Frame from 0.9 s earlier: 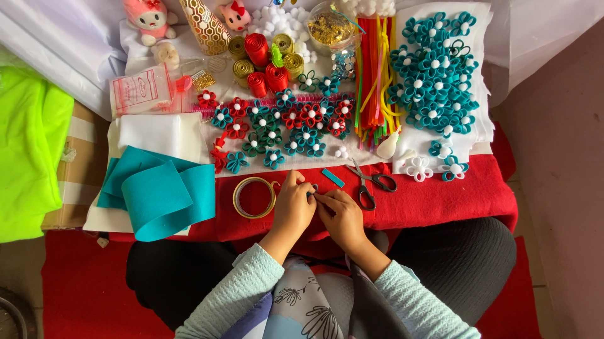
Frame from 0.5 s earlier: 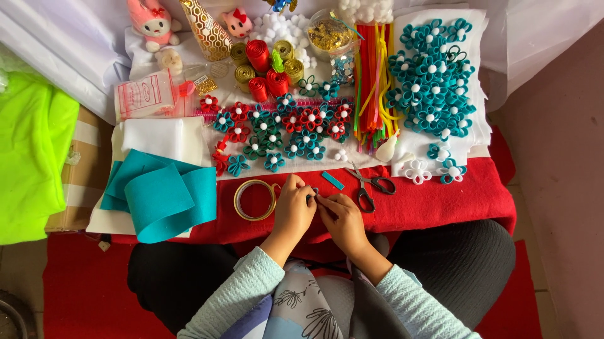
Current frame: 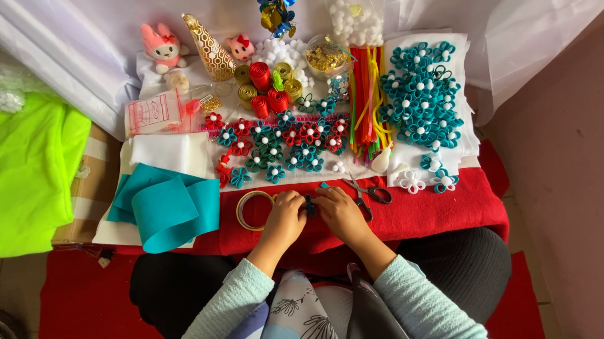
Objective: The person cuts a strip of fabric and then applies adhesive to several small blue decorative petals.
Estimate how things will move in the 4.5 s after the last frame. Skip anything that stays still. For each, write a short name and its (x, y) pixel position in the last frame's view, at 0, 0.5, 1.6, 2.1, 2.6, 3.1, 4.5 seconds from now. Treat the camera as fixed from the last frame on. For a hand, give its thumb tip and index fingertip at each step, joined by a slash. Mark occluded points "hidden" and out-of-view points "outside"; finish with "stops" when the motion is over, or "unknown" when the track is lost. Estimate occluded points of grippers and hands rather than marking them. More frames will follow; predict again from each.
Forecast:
left hand: (303, 209)/(304, 206) (304, 206)/(303, 207) (307, 206)/(307, 207) (306, 207)/(306, 208) (307, 207)/(306, 206) (305, 205)/(302, 207) (316, 211)/(305, 184)
right hand: (321, 204)/(314, 200) (315, 209)/(317, 204) (317, 205)/(320, 203) (314, 210)/(318, 206) (313, 208)/(319, 206) (340, 201)/(342, 194) (373, 164)/(387, 160)

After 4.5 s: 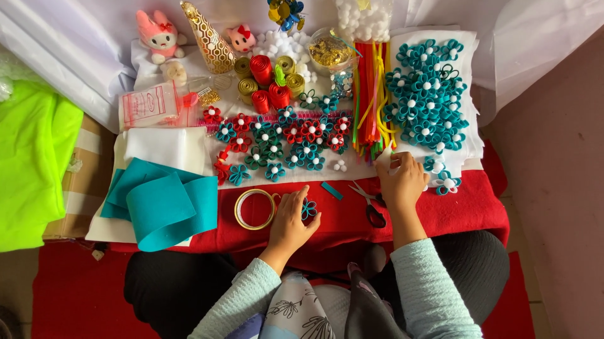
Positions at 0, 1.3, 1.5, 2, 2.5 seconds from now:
small white glue bottle: (384, 160) (340, 204) (345, 200) (350, 197) (348, 202)
left hand: (319, 212)/(309, 185) (317, 212)/(311, 187) (319, 211)/(312, 189) (318, 211)/(309, 186) (311, 207)/(313, 201)
right hand: (378, 164)/(393, 160) (333, 209)/(343, 203) (340, 205)/(344, 200) (348, 201)/(352, 190) (348, 203)/(352, 190)

